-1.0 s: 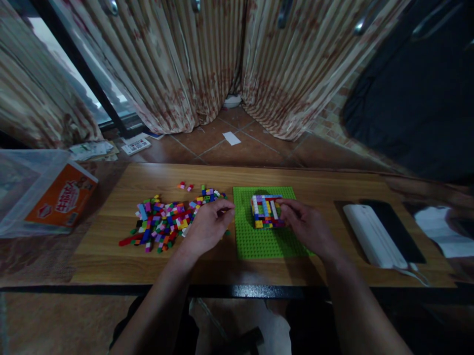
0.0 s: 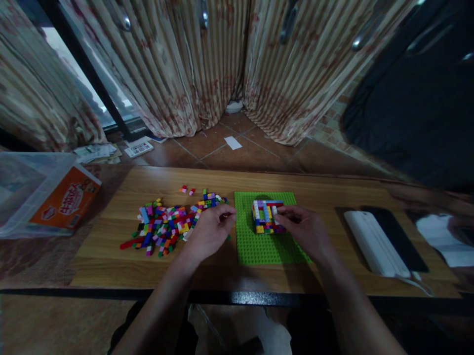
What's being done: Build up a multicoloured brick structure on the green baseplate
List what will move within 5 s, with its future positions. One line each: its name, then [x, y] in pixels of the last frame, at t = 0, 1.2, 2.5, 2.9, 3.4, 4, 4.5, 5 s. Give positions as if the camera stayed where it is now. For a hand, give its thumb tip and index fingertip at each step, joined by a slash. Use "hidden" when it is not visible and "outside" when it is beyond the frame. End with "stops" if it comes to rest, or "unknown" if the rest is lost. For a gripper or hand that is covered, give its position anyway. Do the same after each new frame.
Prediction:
magenta brick: hidden [213, 228] [209, 228] [266, 204] [271, 208] stops
left hand: [236, 217]/[240, 217] [209, 196]/[210, 196] [201, 198]/[203, 197] [203, 198]/[205, 198] [207, 199]/[209, 198] stops
right hand: [275, 215]/[275, 213] [281, 209]/[280, 210] [214, 227]/[211, 230] [266, 207]/[266, 205] [273, 210]/[272, 207] [270, 211]/[271, 208] [270, 211]/[270, 208] [274, 211]/[272, 207]

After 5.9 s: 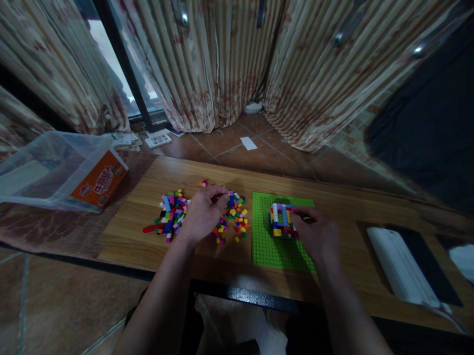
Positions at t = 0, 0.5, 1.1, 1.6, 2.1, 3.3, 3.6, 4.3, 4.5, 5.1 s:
left hand: [229, 198]/[232, 196] [230, 198]/[234, 197] [280, 230]/[287, 214] [286, 229]/[290, 213] [286, 228]/[289, 215] [293, 235]/[294, 214] [293, 234]/[293, 214] [250, 190]/[247, 175] [229, 179]/[227, 171] [206, 177]/[205, 169]
right hand: [293, 213]/[291, 212] [293, 213]/[290, 211] [293, 217]/[289, 211] [296, 218]/[289, 213] [296, 215]/[284, 213] [306, 214]/[296, 214] [308, 214]/[298, 213] [314, 210]/[306, 208] [297, 217]/[290, 213] [245, 241]/[240, 237]

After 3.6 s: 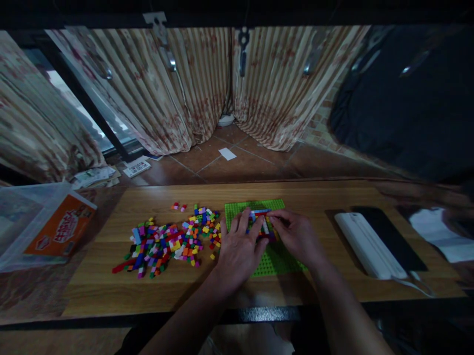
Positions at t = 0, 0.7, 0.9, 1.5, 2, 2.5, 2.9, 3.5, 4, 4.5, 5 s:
small red brick: hidden hidden hidden hidden [212, 251] [271, 215] [266, 215] [270, 215] hidden hidden hidden
left hand: [265, 240]/[263, 219] [212, 208]/[208, 194] [189, 202]/[188, 193] [167, 204]/[166, 196] [177, 205]/[176, 198] [193, 209]/[194, 201] [199, 211]/[201, 205] [199, 212]/[202, 206] [198, 212]/[203, 207] [200, 213]/[203, 207] [193, 211]/[197, 205]
right hand: [273, 217]/[266, 218] [275, 213]/[270, 212] [257, 225]/[252, 222] [220, 258]/[215, 256] [218, 254]/[214, 258] [272, 216]/[269, 213] [270, 217]/[267, 217] [273, 214]/[273, 215] [267, 213]/[271, 215] [266, 214]/[270, 214] [269, 211]/[269, 214]

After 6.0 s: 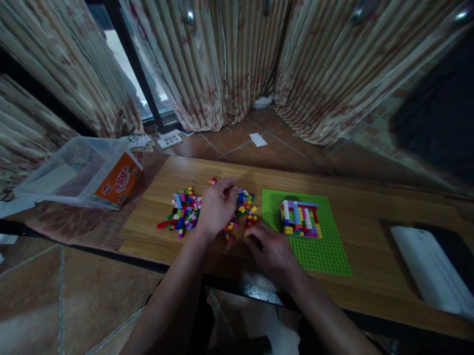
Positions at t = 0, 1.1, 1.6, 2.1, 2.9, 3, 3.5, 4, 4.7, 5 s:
small red-orange brick: [246, 234] [312, 209] [312, 210] [314, 210] hidden hidden hidden hidden hidden hidden
left hand: [237, 188]/[240, 183] [243, 190]/[244, 188] [243, 191]/[245, 187] [243, 191]/[247, 188] [238, 191]/[243, 186] [239, 191]/[243, 186] [238, 192]/[243, 188] [241, 192]/[245, 189] [268, 216]/[273, 213] [272, 214]/[276, 208]
right hand: [248, 237]/[245, 241] [315, 209]/[313, 210] [317, 209]/[315, 209] [315, 208]/[316, 208] [276, 222]/[272, 221] [262, 227]/[258, 226] [252, 228]/[249, 230] [252, 227]/[247, 227] [277, 216]/[270, 209] [280, 214]/[274, 208]

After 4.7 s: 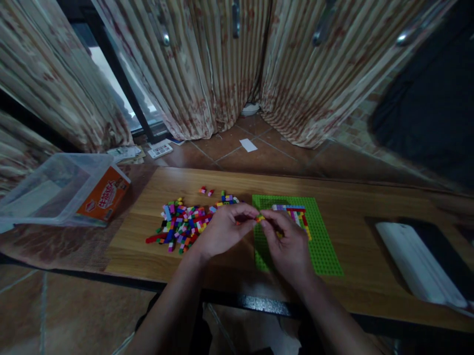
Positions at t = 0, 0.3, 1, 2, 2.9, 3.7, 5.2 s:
small yellow brick: [261, 218] [266, 216] [311, 205] [301, 216] [303, 217] hidden hidden
small orange brick: hidden [263, 218] [256, 210] [255, 210] [258, 212] [273, 217] [304, 218]
left hand: [257, 223]/[262, 220] [261, 220]/[265, 214] [256, 213]/[259, 208] [254, 212]/[257, 207] [256, 214]/[260, 209] [268, 221]/[271, 208] [262, 218]/[265, 210]
right hand: [266, 222]/[258, 215] [269, 220]/[263, 214] [312, 208]/[306, 206] [302, 215]/[300, 219] [303, 214]/[301, 220] [276, 220]/[270, 219] [305, 216]/[303, 220]

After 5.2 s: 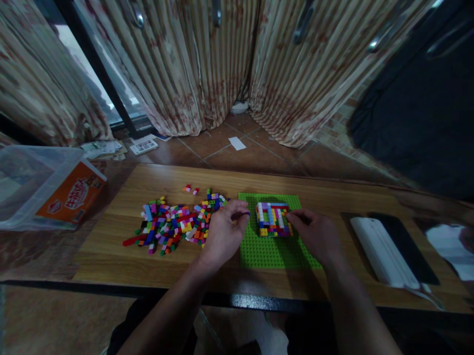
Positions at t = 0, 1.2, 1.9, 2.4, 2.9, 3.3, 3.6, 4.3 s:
small purple brick: [248, 214] [247, 214] [251, 214] [257, 220] [230, 233] hidden hidden hidden
white brick: hidden hidden hidden hidden [190, 237] [190, 237] [188, 240] [221, 215]
left hand: [247, 217]/[249, 208] [246, 217]/[249, 209] [250, 217]/[251, 209] [256, 222]/[256, 213] [205, 201]/[208, 200] [188, 198]/[193, 198] [185, 199]/[192, 198] [199, 201]/[203, 199]
right hand: [288, 213]/[286, 217] [289, 212]/[287, 215] [296, 206]/[293, 210] [259, 227]/[255, 217] [232, 234]/[229, 234] [209, 235]/[205, 227] [189, 244]/[186, 236] [222, 222]/[215, 210]

